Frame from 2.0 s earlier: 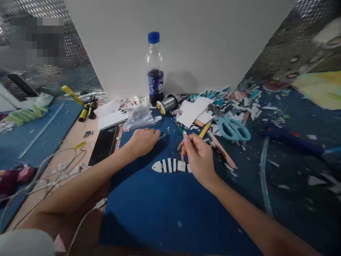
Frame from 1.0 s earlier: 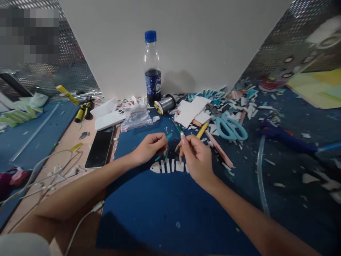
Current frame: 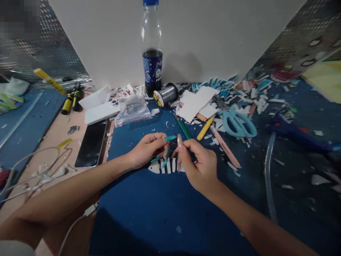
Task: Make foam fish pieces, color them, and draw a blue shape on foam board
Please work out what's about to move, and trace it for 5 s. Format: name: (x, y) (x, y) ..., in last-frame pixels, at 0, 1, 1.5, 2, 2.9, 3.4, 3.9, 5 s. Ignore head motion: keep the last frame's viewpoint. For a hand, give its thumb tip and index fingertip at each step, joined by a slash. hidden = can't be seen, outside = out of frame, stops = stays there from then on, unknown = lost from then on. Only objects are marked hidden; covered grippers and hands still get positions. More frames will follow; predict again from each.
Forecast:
right hand: (181, 146)/(179, 156) (180, 145)/(179, 157) (177, 145)/(179, 158) (176, 139)/(177, 152) (177, 144)/(176, 156) stops

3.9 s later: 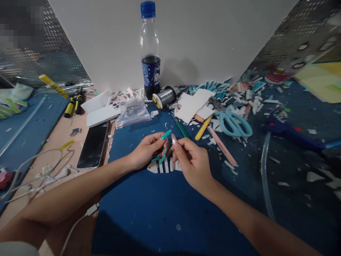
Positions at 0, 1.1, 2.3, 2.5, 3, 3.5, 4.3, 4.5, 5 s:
thin clear fishing line: (170, 141) (171, 140) (169, 143) (170, 143) (172, 143) (172, 144) (177, 133) (177, 132) (180, 130)
left hand: (170, 137)/(164, 148) (170, 137)/(165, 147) (169, 141)/(164, 152) (166, 141)/(164, 154) (167, 142)/(160, 149) (170, 141)/(158, 148) (151, 137)/(146, 138) (148, 139)/(149, 140) (154, 138)/(152, 140)
right hand: (174, 143)/(174, 155) (175, 143)/(175, 157) (173, 143)/(175, 156) (172, 144)/(176, 158) (175, 141)/(176, 156) (174, 142)/(172, 156) (179, 135)/(179, 148) (179, 136)/(180, 148) (182, 133)/(180, 145)

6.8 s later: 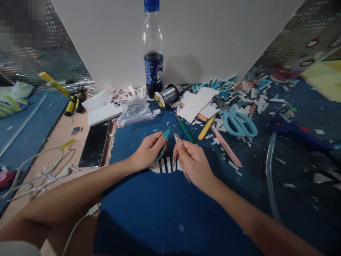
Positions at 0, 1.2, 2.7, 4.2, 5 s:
right hand: (176, 139)/(176, 156) (178, 136)/(181, 155) (173, 139)/(180, 159) (170, 146)/(177, 160) (171, 144)/(176, 158)

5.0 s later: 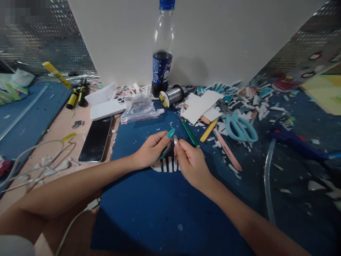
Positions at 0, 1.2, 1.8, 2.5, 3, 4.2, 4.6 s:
right hand: (175, 143)/(179, 158) (177, 147)/(180, 163) (175, 147)/(182, 162) (174, 148)/(182, 160) (174, 147)/(181, 159) (184, 143)/(184, 161) (177, 146)/(180, 165)

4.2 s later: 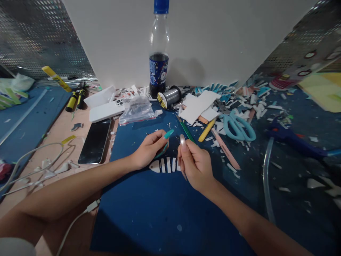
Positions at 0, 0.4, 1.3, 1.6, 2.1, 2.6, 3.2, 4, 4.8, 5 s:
thin clear fishing line: (176, 139) (171, 141) (170, 142) (170, 143) (169, 144) (170, 142) (187, 135) (203, 126) (199, 128) (199, 128)
left hand: (172, 135)/(164, 146) (169, 133)/(164, 147) (171, 134)/(165, 148) (172, 135)/(164, 149) (172, 136)/(165, 149) (169, 136)/(164, 150) (170, 133)/(164, 142) (156, 130)/(153, 127) (156, 135)/(156, 136) (153, 133)/(153, 135)
right hand: (181, 143)/(182, 161) (174, 147)/(178, 165) (172, 148)/(178, 166) (172, 149)/(179, 167) (170, 150)/(178, 167) (173, 147)/(176, 164) (194, 140)/(175, 152) (205, 128)/(199, 142) (201, 129)/(197, 143) (201, 129)/(197, 144)

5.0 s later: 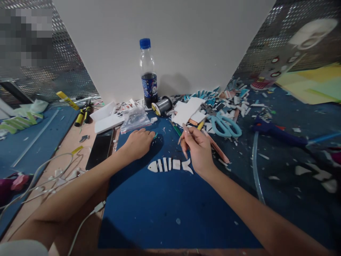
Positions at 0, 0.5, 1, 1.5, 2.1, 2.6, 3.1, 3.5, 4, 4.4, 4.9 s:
thin clear fishing line: (183, 127) (180, 129) (179, 128) (171, 136) (166, 142) stops
left hand: (150, 138)/(150, 139) (151, 144)/(153, 144) (153, 141)/(154, 144) (165, 136)/(161, 148) (163, 136)/(160, 146) (162, 136)/(159, 147) (163, 135)/(160, 146) stops
right hand: (184, 128)/(184, 141) (183, 129)/(182, 142) (182, 129)/(182, 142) (174, 140)/(176, 152) (172, 146)/(173, 156) (173, 145)/(175, 155) (172, 147)/(174, 157) stops

